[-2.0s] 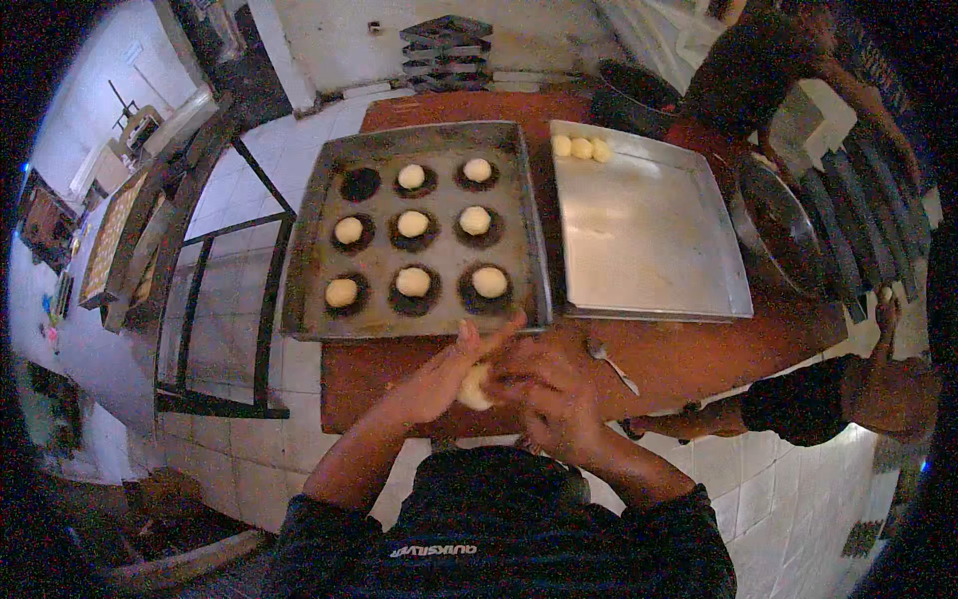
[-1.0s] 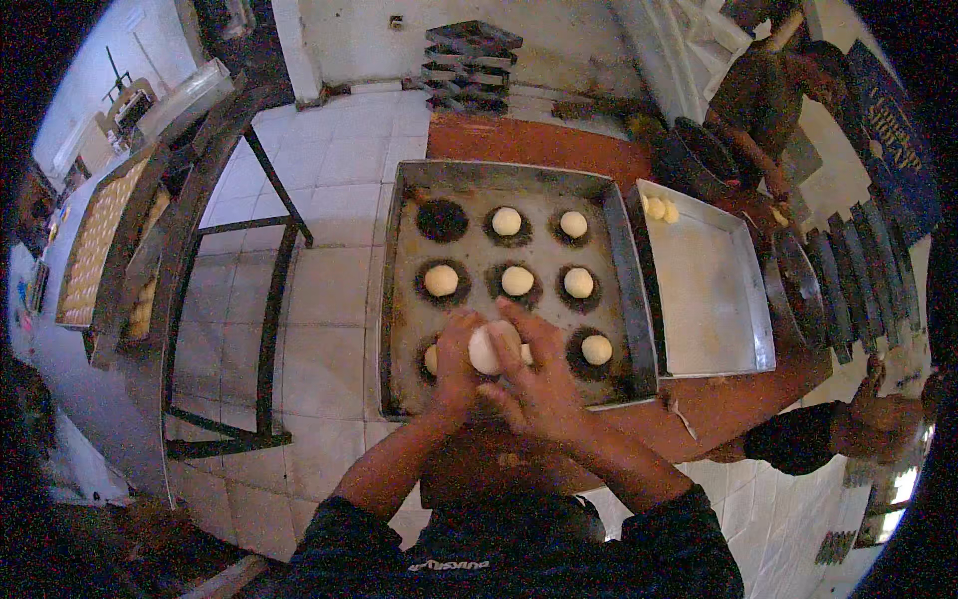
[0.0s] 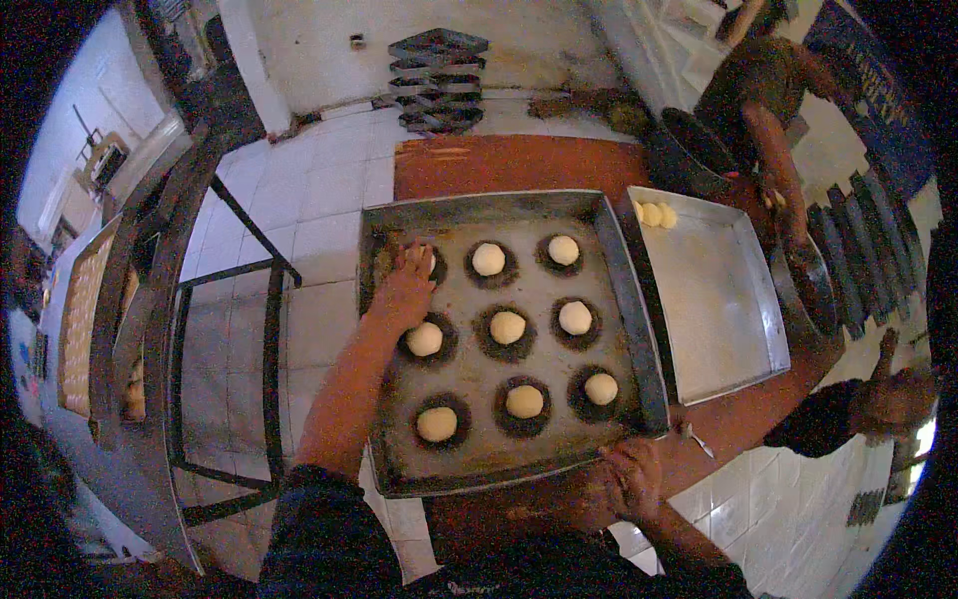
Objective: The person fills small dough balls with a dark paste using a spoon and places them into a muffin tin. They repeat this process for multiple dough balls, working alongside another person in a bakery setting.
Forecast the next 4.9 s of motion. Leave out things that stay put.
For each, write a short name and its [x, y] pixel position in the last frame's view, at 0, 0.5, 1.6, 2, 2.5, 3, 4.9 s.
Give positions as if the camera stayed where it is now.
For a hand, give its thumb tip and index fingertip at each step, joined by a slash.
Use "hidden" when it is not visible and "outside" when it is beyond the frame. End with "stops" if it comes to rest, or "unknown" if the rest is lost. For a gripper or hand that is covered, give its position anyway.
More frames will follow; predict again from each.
round dough ball: [425, 262] [406, 256] [402, 263] [402, 263] [402, 263] [402, 263] hidden
left hand: [432, 287]/[427, 247] [412, 273]/[401, 236] [473, 380]/[471, 374] [501, 400]/[494, 375] [519, 407]/[502, 368] outside [158, 508]/[164, 508]
right hand: [605, 467]/[605, 445] [595, 482]/[604, 462] [588, 477]/[587, 464] [583, 478]/[584, 465] [583, 477]/[582, 471] [545, 499]/[536, 486] [102, 440]/[95, 425]

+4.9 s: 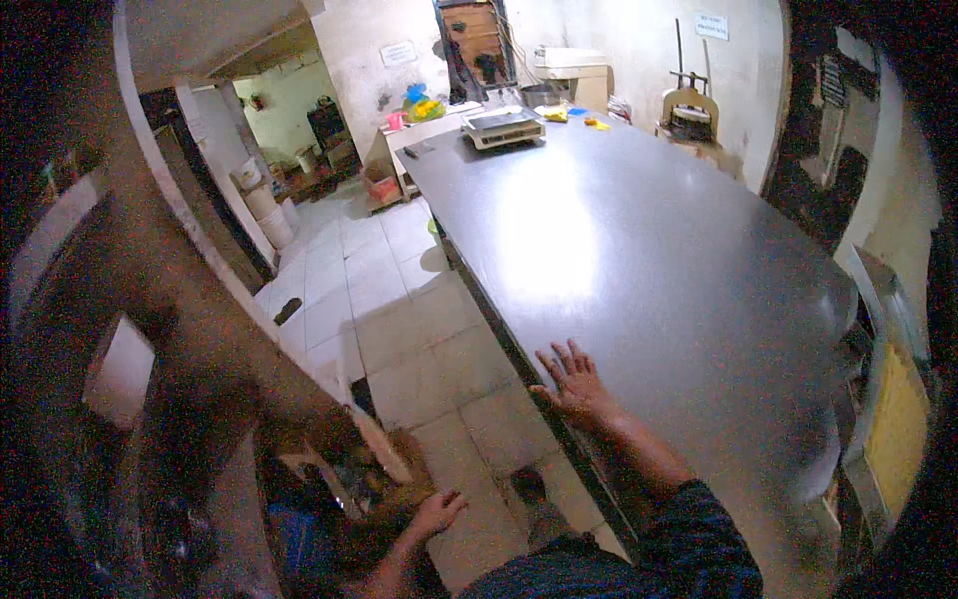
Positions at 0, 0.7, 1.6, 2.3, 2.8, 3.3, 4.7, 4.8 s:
left hand: [465, 512]/[460, 504] [422, 252]/[441, 270] [309, 132]/[325, 126] [315, 121]/[319, 115] [337, 102]/[342, 96] [378, 85]/[381, 82] [536, 118]/[533, 126] [546, 118]/[544, 128]
right hand: [538, 393]/[543, 356] [369, 199]/[368, 183] [305, 132]/[311, 130] [362, 96]/[369, 95] [395, 86]/[404, 86] [451, 75]/[457, 75] [563, 124]/[573, 127] [571, 113]/[583, 115]

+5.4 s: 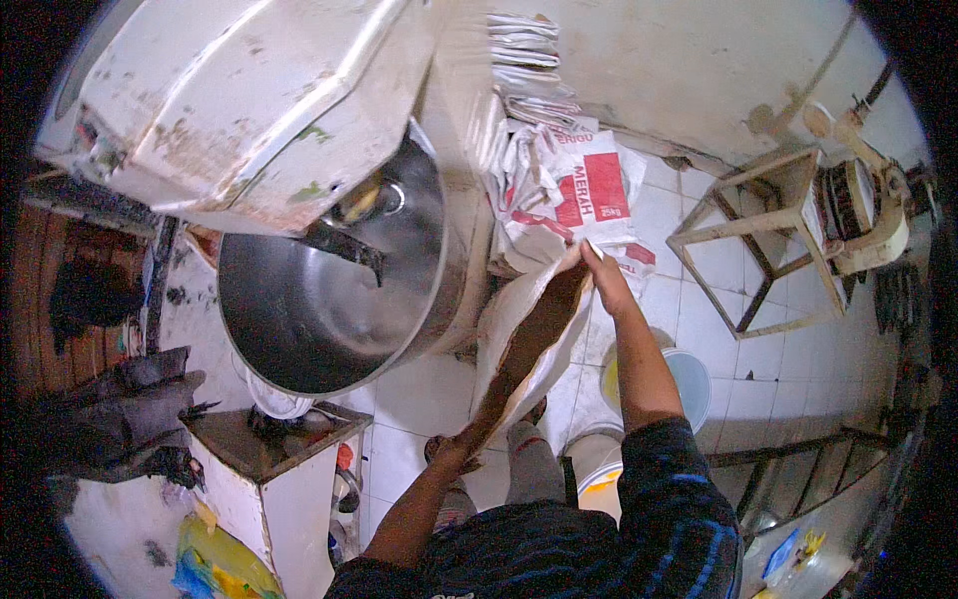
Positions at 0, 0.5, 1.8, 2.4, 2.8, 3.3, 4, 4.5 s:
white and red paper flour sack: [527, 344] [511, 381] [445, 435] [475, 449] [462, 445] [456, 440] [450, 448] [422, 449]
left hand: [474, 433]/[477, 431] [462, 469]/[461, 462] [396, 418]/[397, 396] [414, 461]/[427, 454] [396, 442]/[393, 431] [411, 439]/[400, 424] [380, 416]/[376, 407] [357, 424]/[363, 410]
right hand: [581, 245]/[573, 252] [554, 390]/[549, 395] [431, 564]/[454, 519] [439, 477]/[442, 453] [452, 460]/[469, 427] [475, 430]/[481, 417] [541, 423]/[544, 424] [526, 453]/[533, 453]

